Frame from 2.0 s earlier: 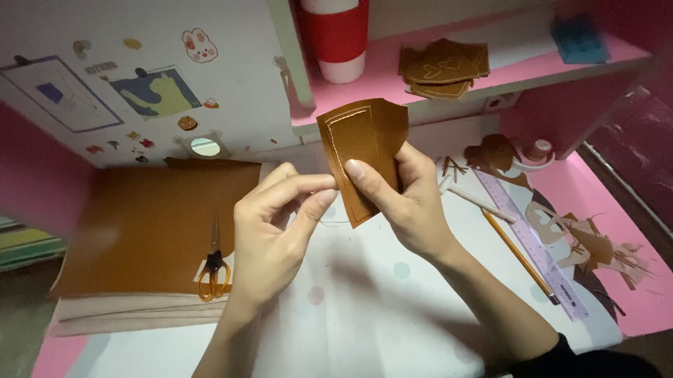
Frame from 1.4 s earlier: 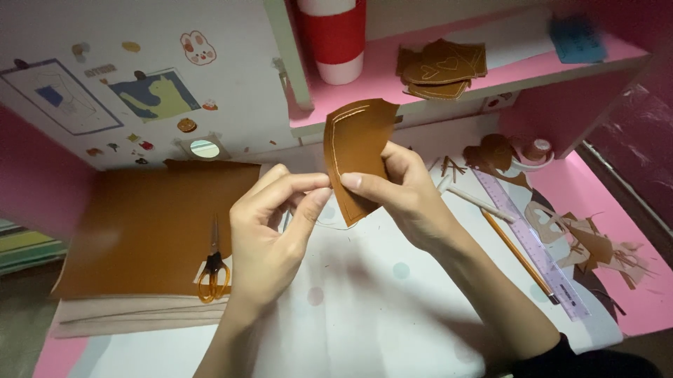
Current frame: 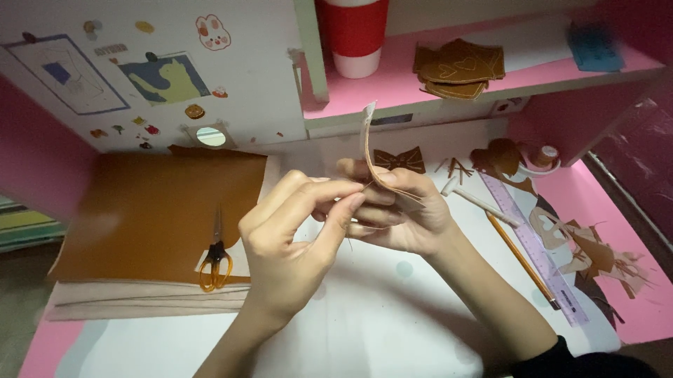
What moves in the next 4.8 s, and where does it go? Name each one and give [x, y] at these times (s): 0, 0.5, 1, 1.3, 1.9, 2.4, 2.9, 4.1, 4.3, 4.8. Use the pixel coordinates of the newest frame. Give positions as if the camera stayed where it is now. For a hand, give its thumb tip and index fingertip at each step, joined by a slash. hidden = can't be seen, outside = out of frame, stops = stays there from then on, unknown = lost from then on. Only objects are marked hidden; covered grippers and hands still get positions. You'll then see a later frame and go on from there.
brown leather piece with stitching: [369, 166] [381, 164] [370, 164] [371, 159] [361, 165] [376, 152] [368, 153] [375, 145] [372, 146] [373, 152]
sewing needle with thread: [367, 187] [360, 190] [353, 181] [350, 176] [342, 182] hidden hidden hidden hidden [347, 172]
left hand: [353, 192]/[359, 190] [350, 187]/[352, 196] [352, 186]/[335, 181] [339, 172]/[312, 148] [309, 174]/[314, 180] [339, 174]/[350, 167] [333, 183]/[339, 175] [359, 209]/[335, 198] [293, 193]/[314, 153] [338, 182]/[341, 186]
right hand: [378, 177]/[360, 178] [376, 184]/[375, 183] [363, 187]/[364, 173] [361, 170]/[356, 160] [358, 163]/[365, 165] [366, 163]/[366, 174] [349, 161]/[340, 164] [365, 153]/[372, 165] [364, 154]/[369, 162] [359, 158]/[357, 148]

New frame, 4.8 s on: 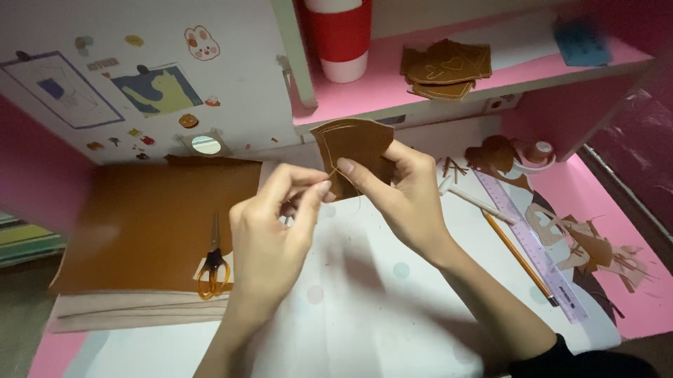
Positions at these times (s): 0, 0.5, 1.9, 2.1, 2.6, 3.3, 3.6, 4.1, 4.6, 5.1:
brown leather piece with stitching: [355, 155] [357, 157] [356, 176] [358, 176] [354, 193] [374, 192] [364, 186] [361, 172] [367, 162] [370, 158]
sewing needle with thread: [330, 176] [326, 182] [325, 174] [327, 176] [330, 181] [334, 187] [322, 183] [320, 175] [260, 137] [302, 163]
left hand: [322, 186]/[325, 190] [318, 195]/[321, 200] [312, 182]/[320, 189] [311, 185]/[322, 194] [310, 186]/[317, 189] [329, 190]/[329, 187] [321, 176]/[321, 183] [313, 173]/[321, 176] [259, 149]/[272, 146] [334, 190]/[345, 193]
right hand: [342, 162]/[340, 152] [346, 161]/[342, 151] [338, 172]/[331, 164] [340, 168]/[342, 166] [356, 185]/[331, 180] [342, 179]/[335, 184] [334, 183]/[337, 186] [335, 177]/[331, 180] [351, 172]/[340, 153] [358, 156]/[370, 186]

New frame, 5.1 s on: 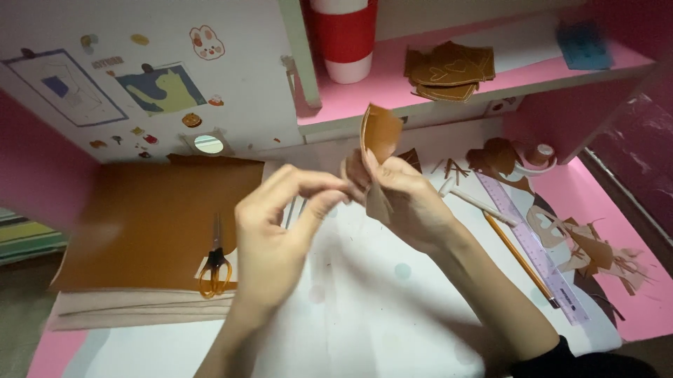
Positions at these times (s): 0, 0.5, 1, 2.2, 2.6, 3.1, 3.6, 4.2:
brown leather piece with stitching: [376, 158] [364, 174] [364, 170] [367, 157] [364, 164] [372, 158] [365, 164] [362, 158]
sewing needle with thread: [309, 162] [362, 195] [359, 193] [340, 185] [342, 188] hidden hidden hidden
left hand: [342, 189]/[352, 192] [352, 198]/[355, 207] [347, 196]/[352, 202] [333, 180]/[338, 188] [334, 181]/[334, 196] [335, 179]/[344, 183] [330, 180]/[309, 178] [338, 173]/[345, 170]
right hand: [365, 156]/[376, 186] [355, 167]/[371, 203] [348, 165]/[369, 199] [359, 172]/[365, 180] [355, 179]/[361, 180] [362, 175]/[351, 153] [350, 186]/[345, 180] [350, 173]/[347, 171]

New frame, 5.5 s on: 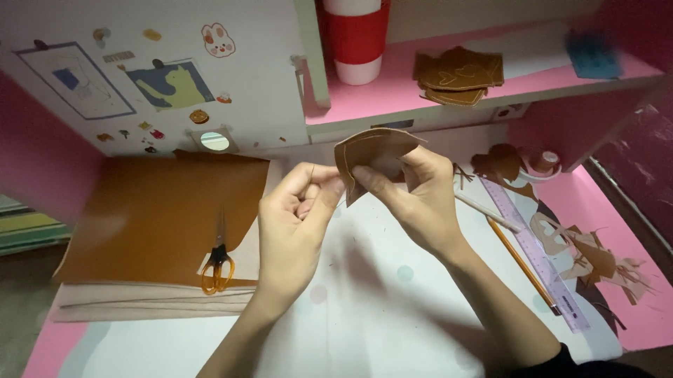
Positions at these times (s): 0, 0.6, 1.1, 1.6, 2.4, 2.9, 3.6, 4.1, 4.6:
brown leather piece with stitching: [373, 159] [368, 165] [372, 154] [357, 158] [378, 152] [379, 152] [356, 182] [342, 208] [378, 163]
left hand: [340, 184]/[347, 175] [334, 187]/[336, 183] [335, 177]/[342, 208] [333, 177]/[330, 202] [343, 176]/[348, 176] [333, 181]/[343, 182] [327, 187]/[336, 198] [318, 186]/[334, 180] [338, 168]/[353, 164]
right hand: [341, 171]/[342, 155] [341, 178]/[338, 167] [357, 162]/[355, 154] [351, 172]/[349, 167] [363, 163]/[362, 137] [366, 163]/[364, 150] [378, 181]/[357, 167] [356, 187]/[347, 177] [352, 167]/[352, 160]

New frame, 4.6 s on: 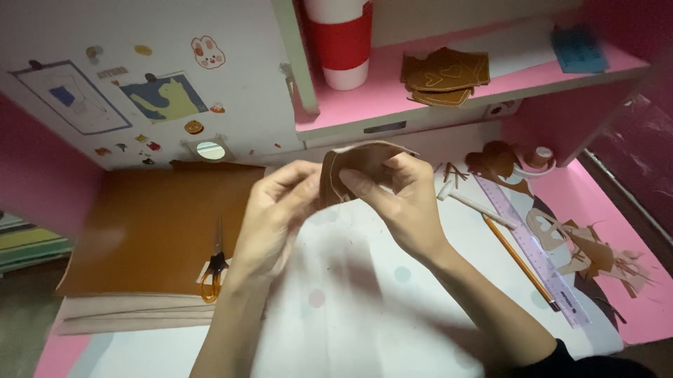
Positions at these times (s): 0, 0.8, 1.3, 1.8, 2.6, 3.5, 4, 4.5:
brown leather piece with stitching: [362, 168] [353, 164] [352, 161] [349, 163] [357, 162] [346, 169] [345, 167] [354, 178]
sewing needle with thread: hidden hidden [327, 183] [328, 185] hidden [272, 150] [324, 179] [345, 191]
left hand: [322, 175]/[338, 170] [295, 163]/[318, 158] [318, 178]/[324, 184] [315, 175]/[325, 186] [321, 173]/[330, 175] [281, 158]/[287, 158] [315, 181]/[319, 176] [330, 196]/[339, 190]
right hand: [336, 174]/[336, 166] [333, 180]/[329, 168] [334, 175]/[333, 165] [338, 183]/[339, 181] [325, 168]/[331, 174] [333, 179]/[324, 184] [340, 168]/[342, 191] [353, 192]/[356, 197]

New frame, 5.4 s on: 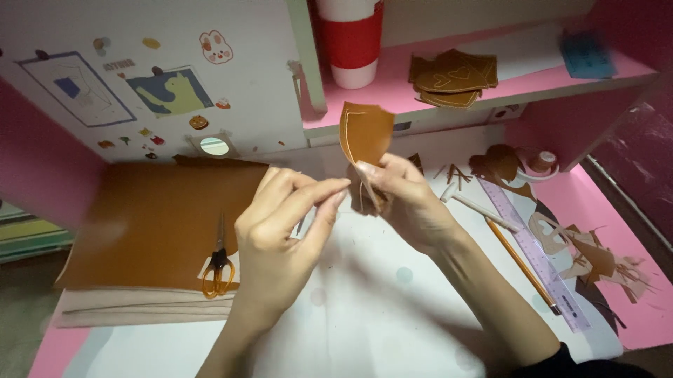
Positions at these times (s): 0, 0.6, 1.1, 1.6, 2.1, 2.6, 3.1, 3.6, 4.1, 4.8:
brown leather piece with stitching: [366, 156] [376, 153] [358, 168] [359, 163] [383, 155] [380, 170] [377, 161] [373, 165] [369, 175] [373, 157]
left hand: [335, 191]/[346, 184] [337, 191]/[350, 178] [337, 188]/[320, 180] [331, 186]/[346, 185] [304, 174]/[310, 177] [318, 184]/[343, 196] [336, 189]/[338, 190] [321, 180]/[335, 179] [321, 184]/[335, 206] [297, 172]/[335, 155]
right hand: [360, 168]/[373, 188] [363, 164]/[371, 175] [348, 182]/[349, 182] [347, 178]/[349, 175] [362, 163]/[360, 173] [355, 178]/[352, 186] [357, 174]/[356, 163] [348, 173]/[340, 198] [362, 164]/[370, 177] [356, 166]/[363, 168]

